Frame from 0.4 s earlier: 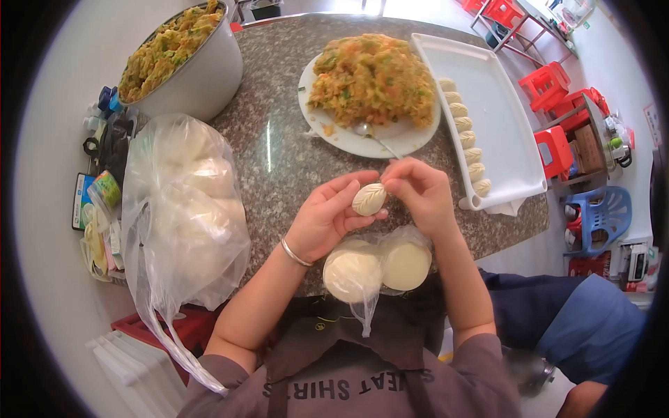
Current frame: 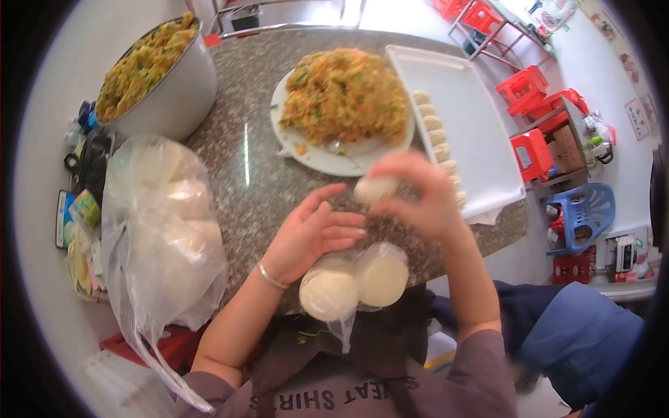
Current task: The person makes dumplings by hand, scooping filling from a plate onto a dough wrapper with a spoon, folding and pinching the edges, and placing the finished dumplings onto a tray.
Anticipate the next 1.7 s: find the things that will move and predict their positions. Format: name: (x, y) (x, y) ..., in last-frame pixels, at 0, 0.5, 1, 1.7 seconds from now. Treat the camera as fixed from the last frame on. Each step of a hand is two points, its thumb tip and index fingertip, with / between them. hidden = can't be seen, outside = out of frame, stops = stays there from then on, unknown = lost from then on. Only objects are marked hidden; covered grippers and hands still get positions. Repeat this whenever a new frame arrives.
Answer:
pleated dumpling: (375, 189) (417, 86) (422, 90) (422, 90)
left hand: (324, 201)/(341, 189) (312, 196)/(336, 189) stops
right hand: (378, 205)/(375, 168) (420, 83)/(414, 79) (409, 258)/(406, 249) (395, 272)/(399, 265)

